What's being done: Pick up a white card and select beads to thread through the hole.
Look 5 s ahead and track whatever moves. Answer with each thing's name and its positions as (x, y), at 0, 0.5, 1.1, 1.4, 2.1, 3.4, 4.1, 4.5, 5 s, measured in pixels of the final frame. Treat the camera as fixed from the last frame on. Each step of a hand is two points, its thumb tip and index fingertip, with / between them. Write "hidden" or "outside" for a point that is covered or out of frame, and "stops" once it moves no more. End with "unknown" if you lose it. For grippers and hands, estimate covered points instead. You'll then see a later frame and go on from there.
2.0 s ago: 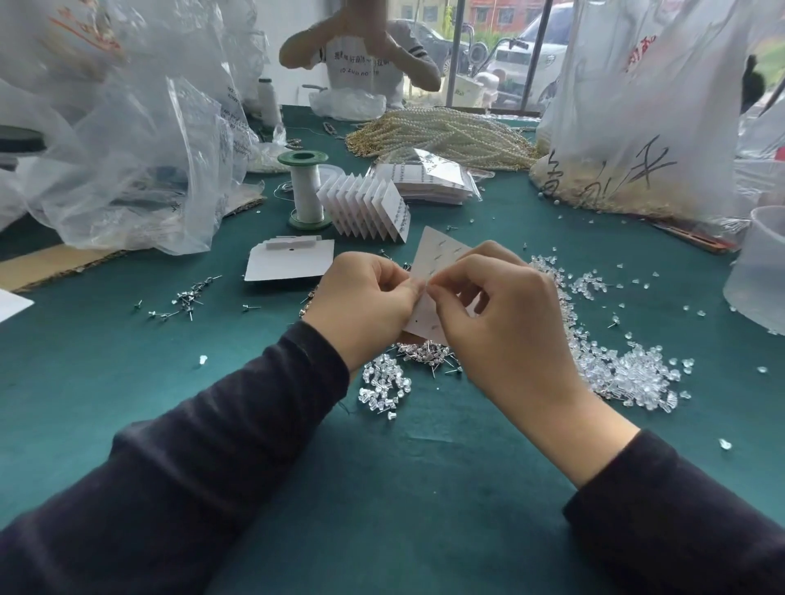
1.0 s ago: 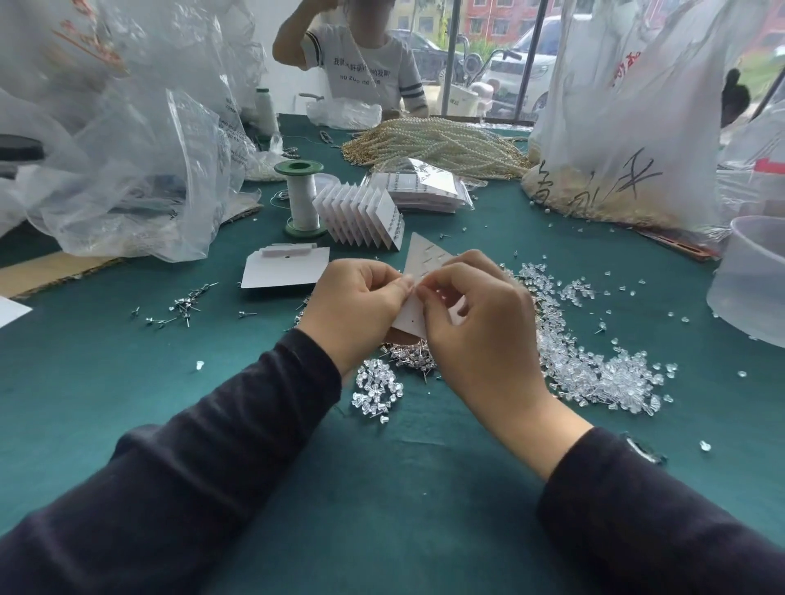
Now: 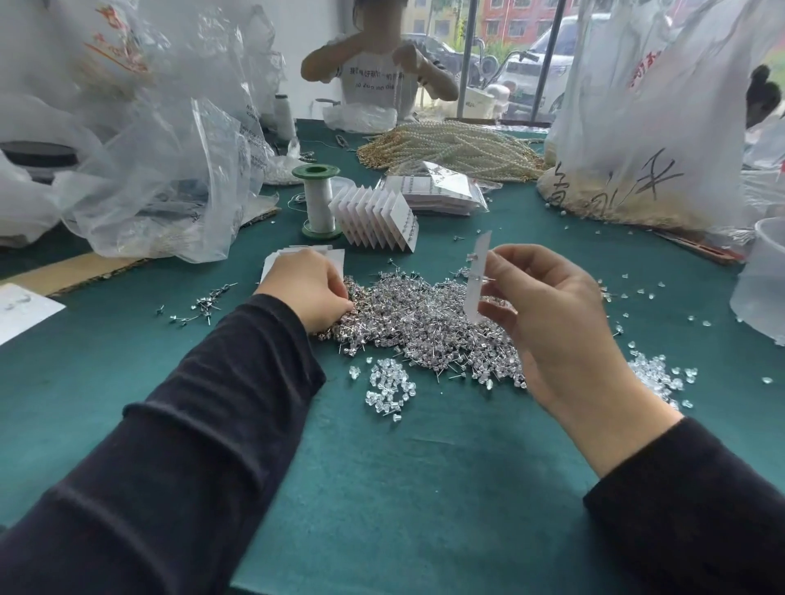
white earring card filled with studs: (476, 277) (469, 281) (468, 285) (469, 282) (450, 304) (419, 270) (443, 279) (440, 277) (436, 280)
left hand: (356, 297)/(352, 299) (351, 295)/(354, 299) (354, 276)/(357, 278) (374, 274)/(371, 271) (447, 297)/(455, 285) (405, 280)/(395, 289) (431, 296)/(426, 309) stops
right hand: (477, 258)/(479, 261) (468, 266)/(470, 269) (468, 270)/(461, 264) (475, 275)/(439, 264) (442, 291)/(421, 281) (406, 368)/(404, 375) (433, 296)/(429, 295) (429, 297)/(425, 299) (425, 299)/(421, 301)

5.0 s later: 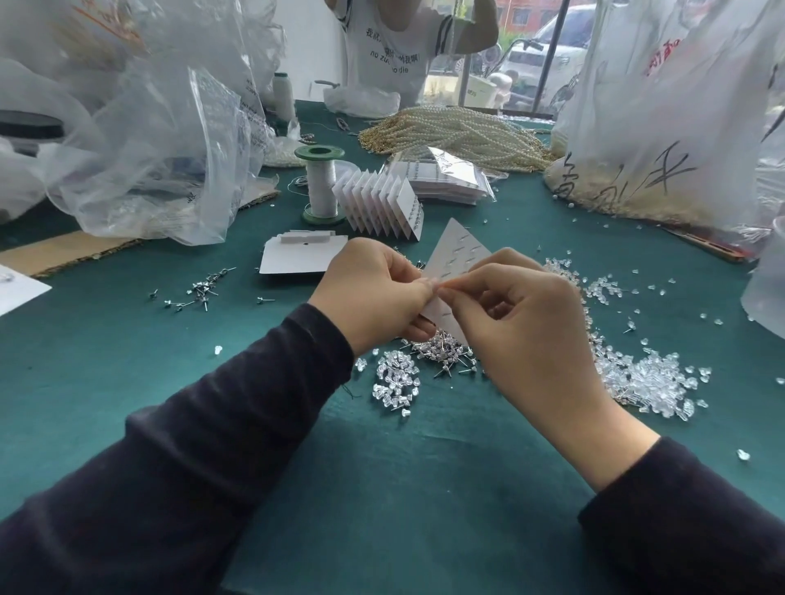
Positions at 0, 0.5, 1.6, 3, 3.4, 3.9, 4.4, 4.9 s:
white earring card filled with studs: (450, 270) (459, 260) (456, 248) (481, 265) (470, 270) (449, 294) (446, 298) (455, 281)
left hand: (438, 284)/(436, 301) (444, 270)/(444, 303) (441, 257)/(443, 294) (362, 292)/(353, 293) (403, 265)/(394, 259) (470, 248)/(473, 237) (467, 258)/(471, 242) (507, 319)/(498, 238)
right hand: (438, 289)/(434, 291) (443, 289)/(442, 309) (445, 275)/(446, 280) (489, 250)/(490, 251) (495, 257)/(457, 241) (447, 277)/(404, 259) (444, 286)/(413, 261) (463, 266)/(428, 259)

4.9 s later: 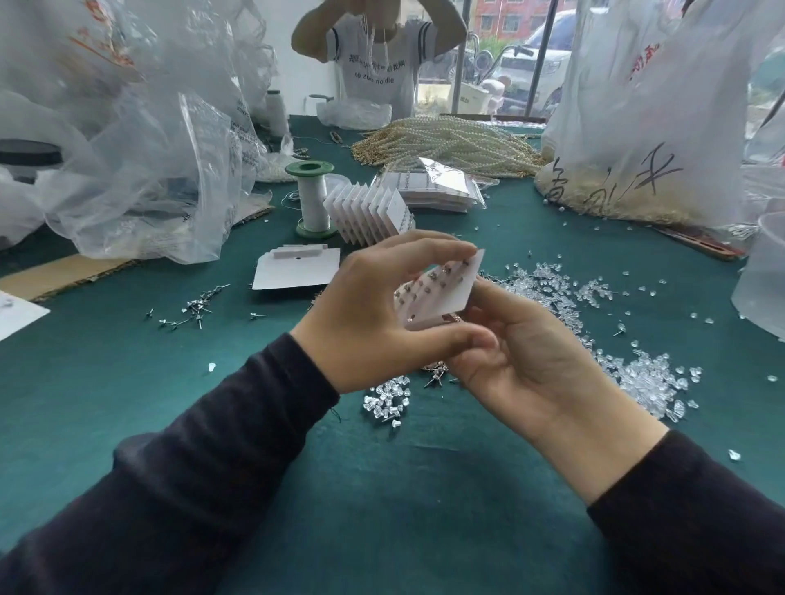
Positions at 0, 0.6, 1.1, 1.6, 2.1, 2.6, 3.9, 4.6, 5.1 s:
white earring card filled with studs: (439, 292) (426, 279) (392, 273) (393, 280) (388, 259) (445, 311) (440, 327) stops
left hand: (489, 328)/(479, 248) (457, 274)/(463, 260) (363, 221)/(351, 267) (365, 230)/(366, 259) (355, 223)/(365, 255) (427, 259)/(441, 277) (431, 269)/(412, 304) (433, 273)/(426, 312) (431, 268)/(413, 300)
right hand: (445, 277)/(413, 271) (439, 283)/(429, 278) (419, 341)/(404, 348) (405, 367)/(397, 379) (446, 312)/(434, 316) (457, 253)/(449, 249) (447, 274)/(452, 287) (445, 282)/(450, 297) (448, 276)/(445, 275)

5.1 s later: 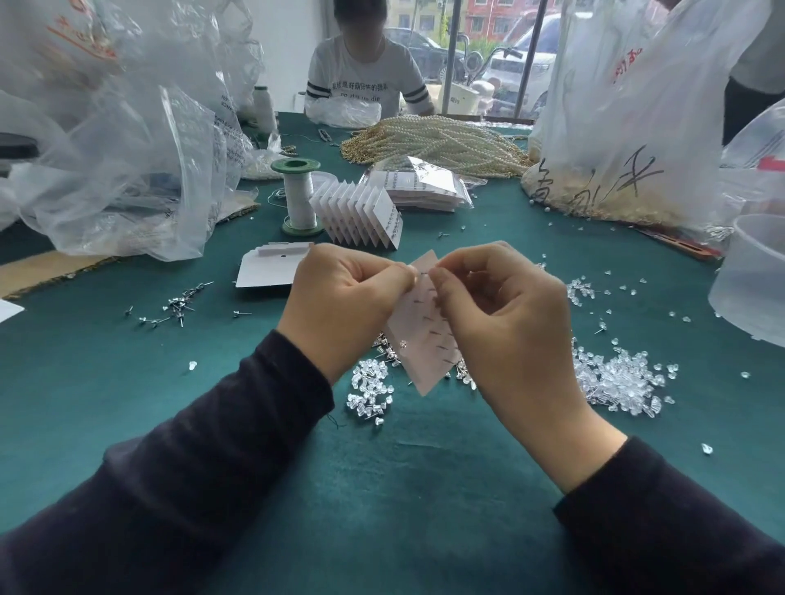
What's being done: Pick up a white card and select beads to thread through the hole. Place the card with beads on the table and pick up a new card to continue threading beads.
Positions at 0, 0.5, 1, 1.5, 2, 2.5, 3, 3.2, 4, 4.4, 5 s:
white earring card filled with studs: (424, 325) (416, 333) (490, 270) (497, 306) (397, 202) (398, 219) stops
white earring card with punched holes: (270, 267) (270, 267) (270, 267) (270, 267) (270, 267) (270, 267) (309, 260) (312, 259) (564, 294) (546, 308) (550, 314)
left hand: (414, 266)/(397, 298) (413, 273)/(397, 312) (440, 261)/(422, 220) (460, 271)/(479, 255) (386, 197)/(374, 204) (346, 222)/(347, 227) (327, 276)/(316, 263) (328, 271)/(326, 261) (477, 330)/(463, 312) (484, 291)/(441, 317) (448, 295)/(456, 301)
right hand: (431, 274)/(428, 273) (425, 279)/(420, 283) (495, 256)/(482, 249) (478, 266)/(443, 273) (455, 284)/(479, 318) (449, 289)/(477, 323) (452, 289)/(486, 324) (451, 288)/(486, 323) (554, 257)/(555, 263) (553, 290)/(541, 280) (551, 290)/(540, 283)

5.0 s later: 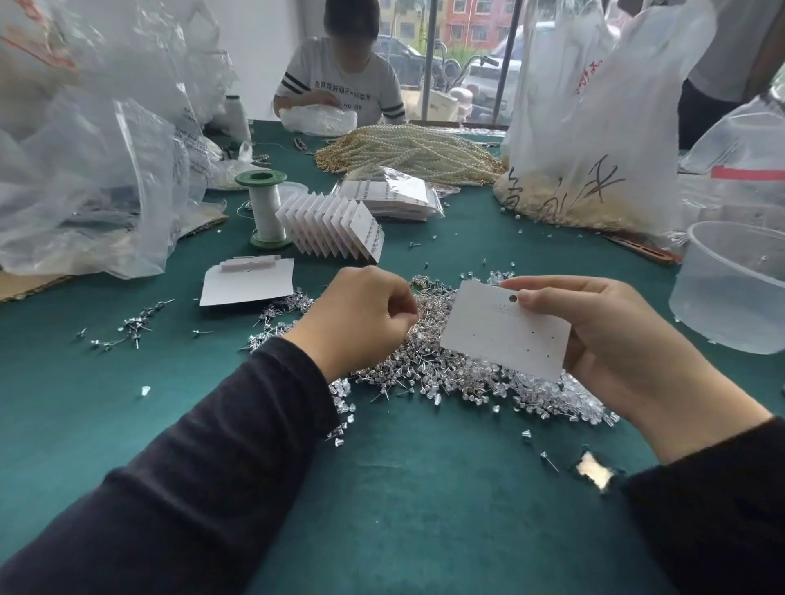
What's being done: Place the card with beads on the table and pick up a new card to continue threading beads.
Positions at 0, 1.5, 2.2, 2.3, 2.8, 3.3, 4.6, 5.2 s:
white earring card with punched holes: (505, 329) (556, 291) (544, 298) (542, 300) (529, 308) (497, 323) (423, 249) (441, 269)
small silver stud earring: hidden hidden hidden hidden (422, 282) (456, 300) (429, 289) (452, 307)
left hand: (412, 308)/(421, 315) (417, 317)/(439, 296) (423, 343)/(430, 310) (428, 357)/(435, 329) (422, 281)/(395, 320) (444, 289)/(450, 283) (421, 276)/(426, 305) (445, 294)/(451, 316)
right hand: (510, 303)/(499, 296) (569, 266)/(561, 250) (557, 268)/(547, 256) (554, 269)/(546, 258) (540, 278)/(530, 268) (505, 289)/(493, 282) (506, 309)/(532, 340) (474, 306)/(467, 300)

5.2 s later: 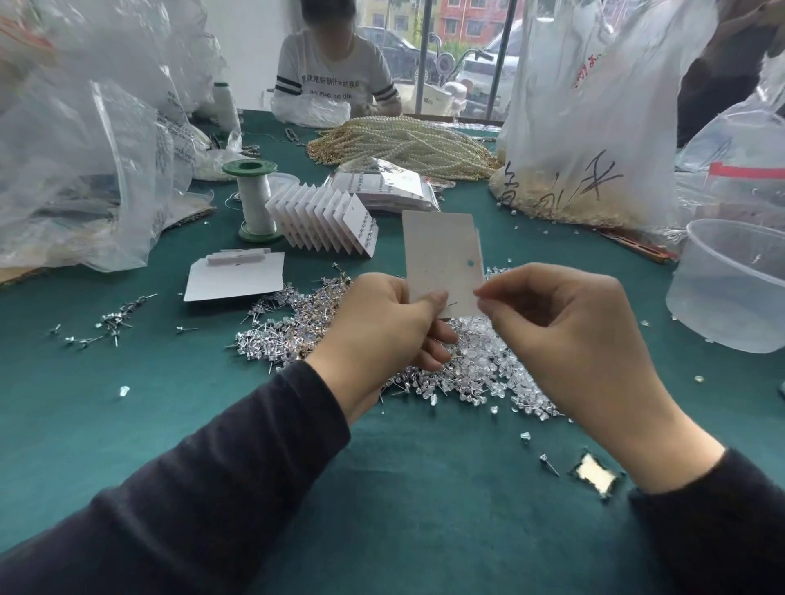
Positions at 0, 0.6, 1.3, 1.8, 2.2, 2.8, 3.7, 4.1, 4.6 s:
white earring card with punched holes: (443, 264) (456, 259) (454, 260) (457, 259) (456, 260) (536, 230) (488, 275) (469, 292) (458, 299)
small silver stud earring: (450, 304) hidden hidden (456, 309) (485, 285) (536, 243) (516, 260) (490, 275) (478, 282)
left hand: (443, 291)/(449, 313) (450, 294)/(450, 327) (450, 292)/(456, 321) (450, 292)/(456, 317) (448, 296)/(451, 322) (410, 286)/(409, 263) (423, 288)/(425, 296) (456, 290)/(465, 285) (460, 289)/(468, 280)
right hand: (474, 303)/(466, 296) (465, 316)/(466, 270) (468, 309)/(467, 305) (467, 310)/(466, 312) (463, 316)/(460, 323) (540, 244)/(543, 240) (511, 270)/(505, 263) (490, 288)/(474, 277) (482, 298)/(473, 287)

